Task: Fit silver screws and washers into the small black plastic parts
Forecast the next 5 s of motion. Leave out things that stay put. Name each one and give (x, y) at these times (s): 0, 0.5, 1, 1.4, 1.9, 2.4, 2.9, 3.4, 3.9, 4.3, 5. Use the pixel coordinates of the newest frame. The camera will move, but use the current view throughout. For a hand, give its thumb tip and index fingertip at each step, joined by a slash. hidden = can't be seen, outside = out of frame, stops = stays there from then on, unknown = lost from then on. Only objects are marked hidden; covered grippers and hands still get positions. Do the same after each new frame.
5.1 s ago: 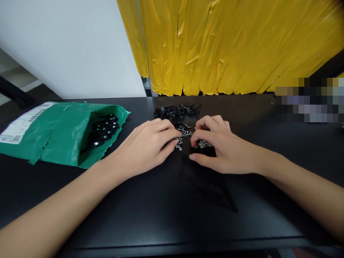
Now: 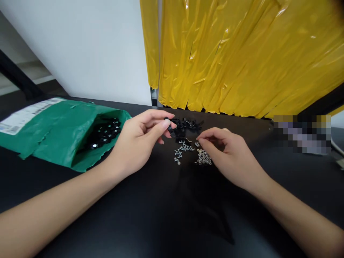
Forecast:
small black plastic clip: (169, 123) (171, 128) (174, 133) (175, 138) (178, 140) (175, 135) (176, 141) (182, 148) (186, 147) (188, 146) (190, 140)
thin black plastic stem: hidden hidden hidden hidden hidden (191, 154) (190, 143) (186, 151) (189, 149) hidden hidden
left hand: (173, 122)/(174, 119) (179, 133)/(171, 127) (182, 138)/(173, 133) (181, 144)/(179, 138) (183, 147)/(183, 135) (177, 138)/(179, 133) (175, 143)/(179, 139) (179, 153)/(185, 146) (185, 153)/(188, 146) (188, 148)/(189, 143) (193, 146)/(191, 138)
right hand: (200, 140)/(196, 143) (199, 143)/(194, 141) (189, 166)/(190, 167) (191, 163)/(189, 168) (192, 158)/(188, 162) (194, 152)/(192, 157) (194, 145)/(188, 143) (189, 155)/(184, 153) (190, 151)/(185, 151) (192, 149)/(188, 157) (192, 143)/(196, 159)

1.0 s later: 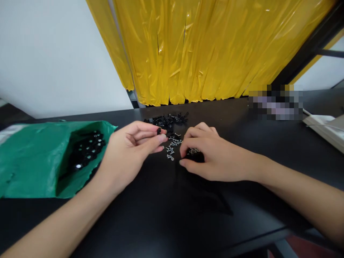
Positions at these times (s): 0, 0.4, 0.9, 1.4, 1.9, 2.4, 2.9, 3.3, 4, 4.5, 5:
small black plastic clip: (160, 131) (162, 136) (165, 137) (161, 133) (164, 139) (172, 144) (174, 142) (176, 140) (176, 134) (174, 138) (171, 140)
thin black plastic stem: hidden hidden hidden (182, 147) (177, 137) (176, 146) (178, 143) hidden hidden (179, 142) (177, 143)
left hand: (169, 135)/(160, 131) (170, 140)/(166, 135) (171, 142)/(169, 131) (164, 136)/(165, 130) (164, 141)/(167, 136) (170, 149)/(173, 141) (175, 148)/(176, 140) (176, 143)/(176, 137) (180, 140)/(176, 132) (178, 141)/(175, 131) (173, 145)/(163, 137)
right hand: (182, 159)/(184, 159) (184, 156)/(183, 160) (184, 150)/(181, 155) (185, 144)/(183, 149) (181, 138)/(175, 137) (179, 148)/(174, 148) (179, 145)/(175, 145) (181, 142)/(180, 151) (179, 137)/(186, 151) (182, 141)/(179, 147) (184, 149)/(176, 149)

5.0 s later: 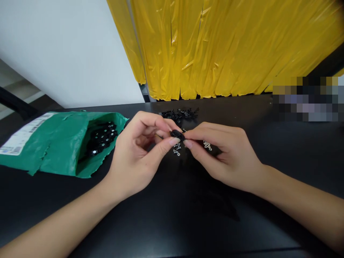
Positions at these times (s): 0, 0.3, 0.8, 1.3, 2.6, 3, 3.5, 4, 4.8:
small black plastic clip: (177, 135) (178, 138) (166, 120) (162, 119) (173, 131) (172, 131) (174, 132) (175, 136) (178, 146)
small silver washer: hidden hidden hidden hidden hidden hidden (194, 136) (188, 141) (177, 143)
left hand: (178, 140)/(168, 131) (178, 140)/(161, 130) (170, 121)/(175, 122) (165, 122)/(167, 119) (178, 135)/(178, 134) (177, 136)/(176, 133) (179, 138)/(176, 136) (183, 140)/(180, 141) (186, 150)/(189, 154)
right hand: (189, 145)/(181, 144) (182, 152)/(183, 147) (179, 134)/(178, 140) (197, 142)/(196, 145) (199, 142)/(197, 147) (198, 145)/(198, 147) (199, 135)/(198, 141) (192, 138)/(188, 145) (182, 144)/(178, 148)

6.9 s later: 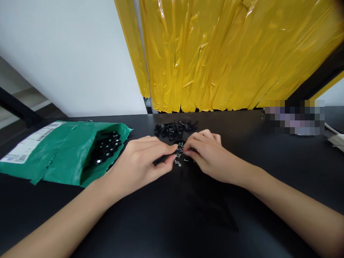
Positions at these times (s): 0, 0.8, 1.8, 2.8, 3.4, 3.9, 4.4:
small black plastic clip: (176, 152) (180, 162) (179, 165) (180, 166) (180, 163) (180, 161) (181, 150)
small silver screw: (186, 161) (181, 163) (176, 154) (178, 159) (177, 156) (177, 156) (177, 147)
left hand: (173, 155)/(179, 152) (177, 165)/(176, 170) (175, 167)/(177, 173) (176, 168)/(177, 171) (173, 170)/(177, 172) (173, 169)/(177, 171) (178, 157)/(174, 158)
right hand: (189, 152)/(187, 157) (186, 164)/(184, 166) (179, 158)/(178, 151) (178, 163)/(178, 161) (179, 160)/(176, 158) (177, 159)/(177, 160) (179, 156)/(177, 146)

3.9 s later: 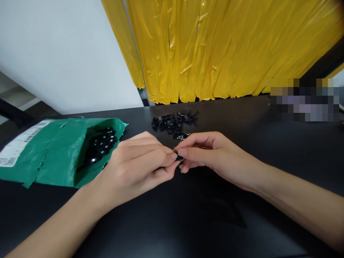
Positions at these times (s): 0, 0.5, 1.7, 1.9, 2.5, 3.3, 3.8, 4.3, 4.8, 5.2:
small black plastic clip: (179, 157) (179, 144) (187, 146) (188, 146) (188, 145) (185, 146) (185, 149) (186, 147) (186, 150) (187, 150)
thin black plastic stem: hidden (187, 152) (191, 164) (191, 166) (191, 163) (187, 163) (188, 165) (189, 165) (189, 167) (190, 168)
small silver screw: (176, 151) (174, 142) (182, 142) hidden hidden (180, 140) (181, 141) hidden hidden hidden
left hand: (172, 165)/(176, 168) (177, 152)/(171, 154) (185, 139)/(187, 144) (188, 141)/(185, 151) (189, 143)/(187, 145) (185, 143)/(183, 147) (183, 142)/(185, 147) (188, 145)/(186, 150) (190, 150)/(185, 151) (190, 149)/(186, 151)
right hand: (175, 155)/(175, 155) (177, 152)/(174, 140) (187, 150)/(183, 142) (188, 149)/(185, 141) (190, 148)/(186, 141) (187, 155)/(181, 141) (190, 153)/(183, 142) (190, 149)/(184, 141) (189, 153)/(186, 145) (189, 154)/(186, 146)

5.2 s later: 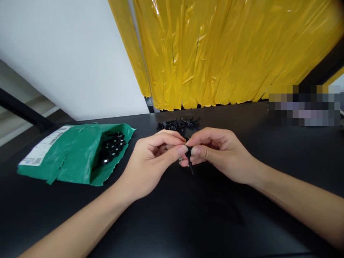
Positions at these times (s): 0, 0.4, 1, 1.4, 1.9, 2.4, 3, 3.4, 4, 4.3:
left hand: (191, 150)/(188, 152) (187, 148)/(188, 153) (185, 147)/(187, 154) (186, 146)/(188, 145) (186, 146)/(188, 143) (185, 147)/(186, 146) (192, 157)/(186, 142) (186, 153)/(189, 147) (180, 155)/(184, 148) (177, 155)/(185, 148)
right hand: (190, 154)/(188, 147) (190, 153)/(190, 147) (190, 153)/(189, 148) (189, 153)/(188, 148) (189, 153)/(189, 148) (189, 153)/(189, 146) (193, 149)/(193, 144) (189, 149)/(189, 142) (191, 152)/(184, 144) (189, 154)/(182, 137)

